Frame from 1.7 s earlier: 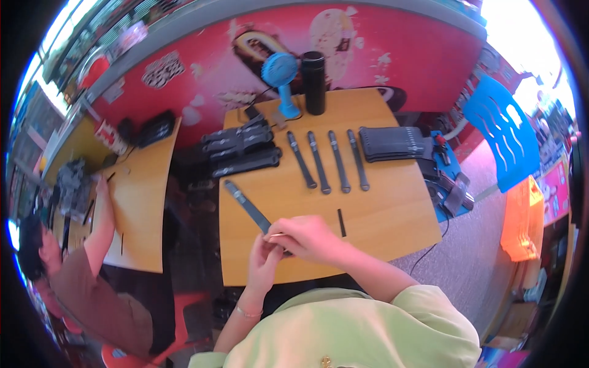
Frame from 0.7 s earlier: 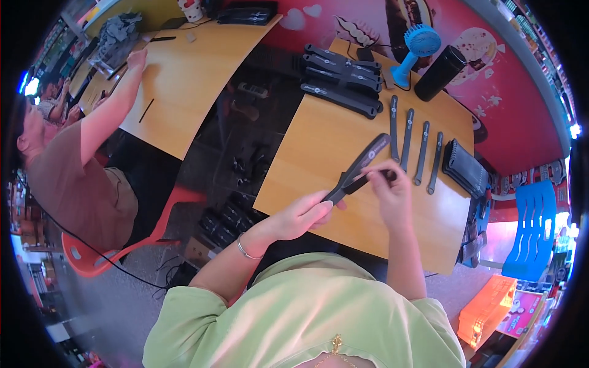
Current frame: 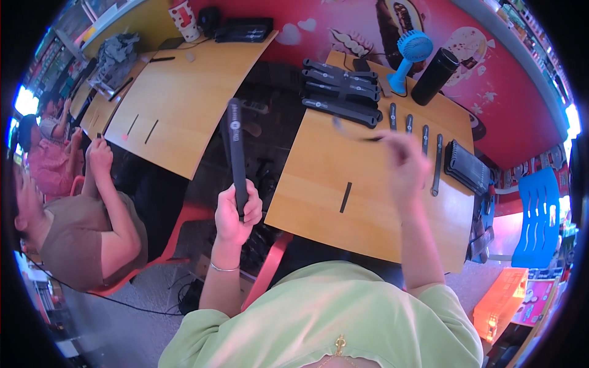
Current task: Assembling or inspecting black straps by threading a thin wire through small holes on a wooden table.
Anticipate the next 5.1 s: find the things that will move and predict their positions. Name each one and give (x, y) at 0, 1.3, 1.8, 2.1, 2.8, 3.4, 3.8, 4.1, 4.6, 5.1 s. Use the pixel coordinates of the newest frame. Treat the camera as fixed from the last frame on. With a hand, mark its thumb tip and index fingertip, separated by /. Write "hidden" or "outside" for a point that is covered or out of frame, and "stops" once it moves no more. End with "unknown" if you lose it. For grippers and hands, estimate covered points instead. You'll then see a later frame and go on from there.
stack of black straps: (237, 161) (243, 162) (260, 161) (291, 155) (303, 178) (300, 203) (315, 146) (312, 142) (364, 129) (331, 130)
black strap with white logo: (361, 138) (310, 144) (314, 142) stops
thin wire-like pick: hidden hidden (343, 159) (355, 202) (371, 203) (366, 197) (369, 191) (366, 188) hidden hidden
left hand: (243, 183)/(256, 192) (255, 183)/(271, 172) (297, 183)/(299, 162) (333, 180)/(330, 161) (363, 195)/(355, 172) (365, 195)/(356, 174) (360, 179)/(348, 154) (363, 183)/(351, 166) (358, 187)/(353, 170) (359, 184)/(358, 176)
right hand: (387, 140)/(388, 135) (311, 149)/(323, 137) (352, 165)/(345, 155) (365, 205)/(362, 195) (376, 206)/(378, 195) (370, 201)/(371, 183) (370, 192)/(371, 179) (365, 190)/(366, 179) (366, 191)/(364, 183) (373, 186)/(371, 180)

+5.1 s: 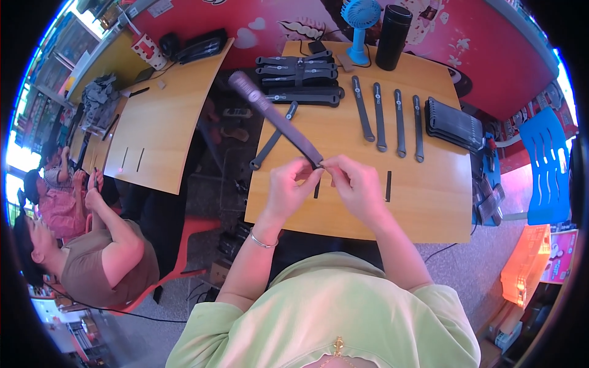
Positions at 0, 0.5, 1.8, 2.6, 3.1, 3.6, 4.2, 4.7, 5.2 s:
stack of black straps: (279, 121) (268, 133) (285, 134) (326, 146) (330, 150) (338, 188) (248, 178) (232, 162) (233, 163)
black strap with white logo: hidden hidden hidden hidden hidden (402, 128) (408, 95) (308, 153) (308, 153)
thin wire-like pick: hidden hidden (342, 176) (349, 191) hidden hidden hidden hidden hidden
left hand: (322, 168)/(320, 160) (314, 172)/(315, 173) (329, 177)/(327, 182) (345, 200)/(342, 192) (334, 174)/(342, 168) (324, 213)/(328, 217) (243, 202)/(259, 209) (232, 182)/(255, 174) (240, 176)/(258, 162)
right hand: (336, 166)/(331, 161) (338, 181)/(336, 164) (338, 173)/(340, 171) (348, 186)/(350, 183) (339, 184)/(334, 170) (422, 107)/(418, 108) (433, 82)/(431, 80) (308, 166)/(306, 158) (315, 153)/(315, 144)

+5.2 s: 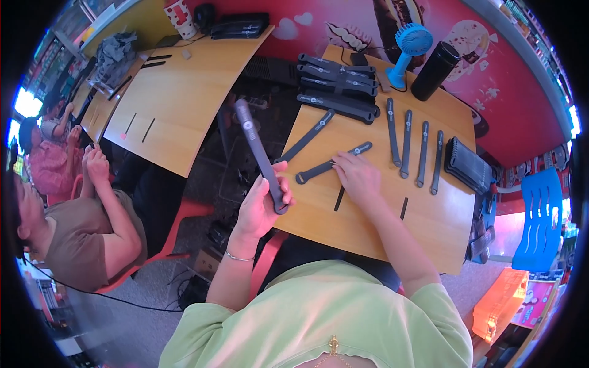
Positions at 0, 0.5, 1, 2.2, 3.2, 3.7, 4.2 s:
stack of black straps: (262, 159) (265, 158) (284, 151) (301, 219) (346, 123) (331, 126) (351, 166)
black strap with white logo: (333, 163) (331, 150) stops
left hand: (268, 175)/(288, 163) (290, 186)/(294, 161) (325, 172)/(325, 152) (352, 192)/(350, 176) (351, 186)/(346, 178) (350, 181)/(352, 187) (341, 218)/(338, 224)
right hand: (340, 164)/(341, 156) (338, 154)/(337, 145) (363, 193)/(359, 178) (357, 196)/(354, 178) (358, 186)/(356, 181) (363, 182)/(360, 178) (401, 174)/(406, 170)

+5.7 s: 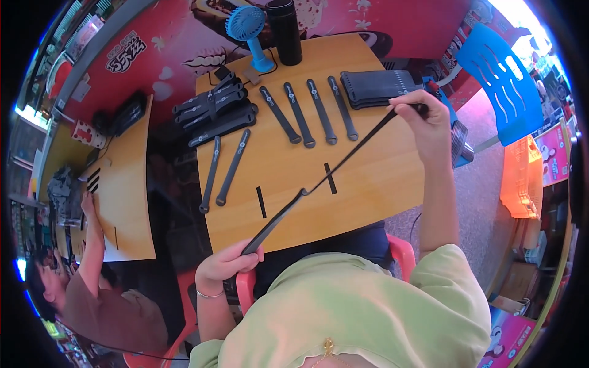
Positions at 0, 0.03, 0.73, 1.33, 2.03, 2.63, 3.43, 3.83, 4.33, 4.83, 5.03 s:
stack of black straps: (273, 222) (273, 223) (232, 179) (232, 180) (240, 172) (215, 183) (214, 204) (213, 210) (218, 216) (236, 236) (228, 231)
black strap with white logo: (366, 140) (370, 137) (408, 151) (400, 139) (408, 143) stops
thin wire-like pick: hidden hidden hidden hidden (297, 199) (277, 196) (282, 198) (281, 200) (284, 196) (279, 193) (276, 191)
left hand: (258, 256)/(263, 257) (255, 256)/(260, 256) (224, 202)/(257, 211) (239, 198)/(261, 189) (266, 188)/(269, 172) (265, 191)/(253, 169) (271, 192)/(257, 173) (273, 195)/(258, 175) (276, 195)/(260, 177) (271, 193)/(261, 183) (272, 193)/(261, 183)
right hand: (394, 103)/(393, 98) (407, 99)/(406, 94) (424, 181)/(427, 170) (412, 150)/(409, 141) (302, 203)/(298, 188) (288, 197)/(280, 184) (294, 197)/(282, 184) (290, 198)/(280, 183) (294, 196)/(282, 183) (283, 195)/(277, 181) (284, 189)/(279, 173)

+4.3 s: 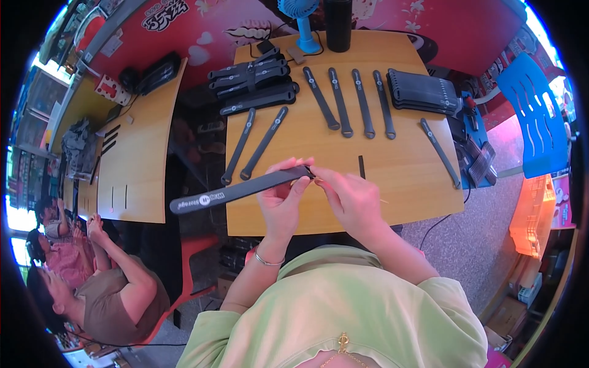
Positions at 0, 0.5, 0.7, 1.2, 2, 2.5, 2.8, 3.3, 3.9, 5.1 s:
stack of black straps: (245, 190) (259, 214) (253, 207) (256, 197) (246, 192) (257, 130) (268, 121) (328, 175) (268, 158) (194, 156)
black strap with white logo: hidden hidden hidden hidden hidden hidden hidden (346, 150) (289, 168) (459, 197)
thin wire-like pick: (318, 180) (312, 177) (310, 174) (302, 172) hidden hidden hidden hidden hidden hidden
left hand: (309, 178)/(296, 156) (305, 175)/(297, 162) (306, 175)/(297, 163) (294, 164)/(285, 153) (297, 169)/(290, 162) (309, 166)/(298, 163) (311, 169)/(302, 173) (309, 202)/(300, 203) (302, 166)/(307, 153) (227, 172)/(228, 171)
right hand: (327, 182)/(319, 167) (317, 179)/(313, 164) (318, 173)/(316, 156) (311, 171)/(313, 155) (315, 172)/(309, 160) (312, 170)/(308, 166) (316, 169)/(311, 168) (364, 122)/(363, 116) (355, 184)/(354, 170) (459, 197)/(462, 197)

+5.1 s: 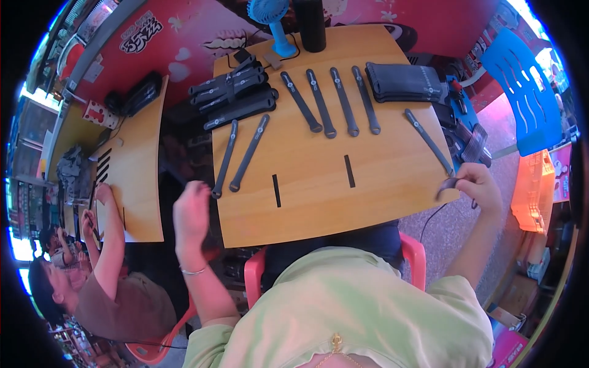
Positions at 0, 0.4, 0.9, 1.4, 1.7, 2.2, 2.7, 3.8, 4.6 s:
stack of black straps: (179, 177) (207, 174) (229, 170) (266, 175) (261, 176) (230, 186) (226, 197) (226, 212) (247, 217)
black strap with white logo: (451, 184) (416, 144) (409, 149) stops
thin wire-like pick: hidden hidden hidden hidden hidden (302, 194) (296, 202) hidden (289, 198)
left hand: (213, 188)/(214, 187) (209, 180)/(230, 169) (236, 177)/(251, 161) (267, 189)/(282, 170) (299, 202)/(292, 177) (279, 192)/(272, 176) (273, 191)/(263, 179) (271, 197)/(266, 188) (278, 195)/(269, 189)
right hand: (451, 184)/(454, 185) (423, 150)/(425, 156) (421, 152)/(427, 146) (310, 203)/(305, 199) (310, 194)/(304, 197) (313, 192)/(300, 180) (311, 200)/(296, 184) (309, 207)/(289, 193) (302, 198)/(299, 192)

